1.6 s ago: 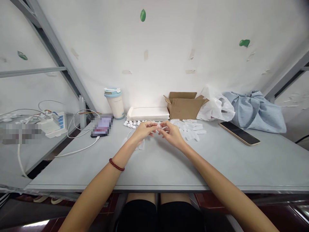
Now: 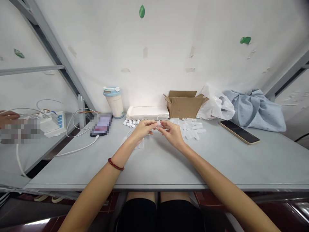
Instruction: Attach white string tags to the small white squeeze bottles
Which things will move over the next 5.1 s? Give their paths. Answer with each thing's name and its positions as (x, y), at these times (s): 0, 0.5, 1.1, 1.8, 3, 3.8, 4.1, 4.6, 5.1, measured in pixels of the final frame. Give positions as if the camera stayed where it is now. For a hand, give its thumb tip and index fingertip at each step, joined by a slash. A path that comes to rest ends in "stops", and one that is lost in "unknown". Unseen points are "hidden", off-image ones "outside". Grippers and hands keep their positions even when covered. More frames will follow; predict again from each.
small translucent squeeze bottle: (159, 126) (159, 128) (149, 142) (147, 143) stops
white string tag: (158, 119) (159, 123) (151, 133) hidden hidden hidden hidden hidden hidden
left hand: (160, 124)/(160, 126) (160, 131)/(164, 124) (149, 147)/(153, 137) (145, 147)/(150, 139) (148, 121)/(150, 123) (151, 124)/(153, 126) (150, 123)/(152, 125) (149, 123)/(151, 126) (151, 124)/(152, 127)
right hand: (157, 128)/(158, 124) (158, 127)/(160, 126) (163, 126)/(162, 128) (166, 125)/(164, 127) (163, 128)/(160, 128) (163, 127)/(165, 127) stops

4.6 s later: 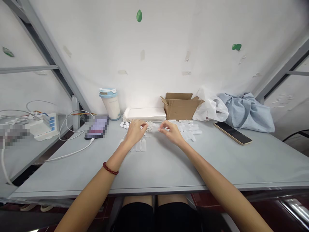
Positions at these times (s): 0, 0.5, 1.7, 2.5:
left hand: (146, 125)/(148, 128) (148, 126)/(149, 129) (154, 129)/(153, 127) (153, 127)/(154, 124)

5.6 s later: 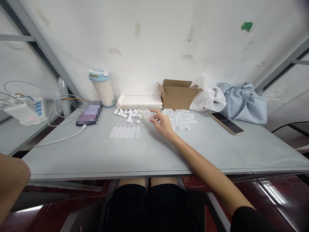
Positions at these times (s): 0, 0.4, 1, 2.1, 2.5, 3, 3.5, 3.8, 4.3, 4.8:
small translucent squeeze bottle: (151, 116) (153, 115) (149, 119) (143, 131) stops
white string tag: (146, 110) (152, 106) (148, 108) (145, 124) (144, 124) hidden hidden hidden hidden hidden
right hand: (150, 118)/(149, 111) (152, 114)/(152, 110) (149, 118)/(145, 116) (148, 125)/(145, 127) (148, 126)/(144, 126) (158, 117)/(154, 114) (159, 117)/(157, 113) (160, 115)/(158, 111) (161, 116)/(158, 114) (164, 119)/(157, 116)

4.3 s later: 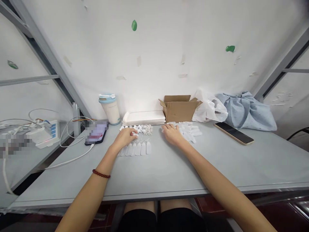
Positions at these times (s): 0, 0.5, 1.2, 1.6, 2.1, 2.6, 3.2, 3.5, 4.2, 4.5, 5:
small translucent squeeze bottle: hidden hidden (157, 132) (153, 133) (151, 135) (151, 134) (152, 132) (154, 133) (153, 135) (155, 142) (152, 148)
white string tag: hidden (138, 127) (137, 124) (142, 127) (148, 132) (148, 133) (150, 126) (153, 126) (153, 128) (154, 135) hidden
left hand: (137, 135)/(137, 134) (138, 130)/(140, 127) (138, 125)/(138, 125) (141, 127)/(141, 127) (149, 132)/(151, 132) (151, 133)/(150, 135) (147, 130)/(149, 132) (153, 138)/(155, 128) (155, 140)/(156, 131) (155, 147)/(157, 138) (151, 151)/(156, 143)
right hand: (164, 131)/(162, 128) (168, 133)/(161, 131) (164, 135)/(156, 134) (155, 134)/(150, 130) (154, 135)/(149, 131) (153, 135)/(150, 131) (152, 133)/(151, 131) (153, 131)/(151, 131) (153, 136)/(153, 132) (160, 133)/(160, 137) (167, 135)/(169, 132)

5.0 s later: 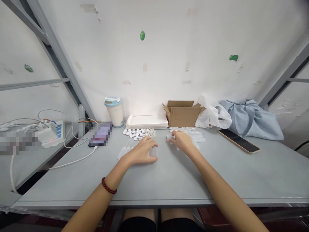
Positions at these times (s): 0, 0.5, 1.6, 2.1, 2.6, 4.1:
small translucent squeeze bottle: (169, 138) (165, 139) (166, 135) (165, 133) (160, 134) (157, 138)
left hand: (154, 155)/(159, 147) (146, 135)/(148, 132) (146, 134)/(148, 134) (144, 128)/(146, 129) (150, 132)/(149, 133) (153, 138)/(154, 135)
right hand: (170, 139)/(172, 137) (168, 141)/(170, 141) (166, 136)/(166, 133) (164, 134)/(165, 133) (161, 136)/(164, 134) (158, 139)/(160, 137)

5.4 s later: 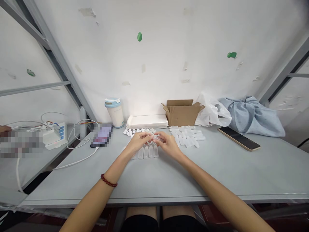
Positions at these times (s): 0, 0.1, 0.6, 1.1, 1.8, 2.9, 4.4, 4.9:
small translucent squeeze bottle: (156, 138) (156, 139) (156, 133) (160, 137) (161, 139) (160, 151) stops
white string tag: (152, 136) (153, 137) (153, 130) (159, 129) (160, 127) (161, 142) hidden hidden
left hand: (154, 136)/(155, 138) (155, 137)/(156, 139) (154, 132)/(154, 134) (161, 143)/(161, 132) (162, 144)/(162, 134) (163, 156)/(163, 146) (142, 136)/(144, 136) (147, 139)/(153, 137)
right hand: (154, 140)/(153, 136) (155, 142)/(152, 138) (156, 136)/(159, 134) (159, 133)/(157, 135) (160, 131)/(158, 133) (165, 142)/(159, 141) (176, 136)/(170, 133) (179, 138)/(179, 139)

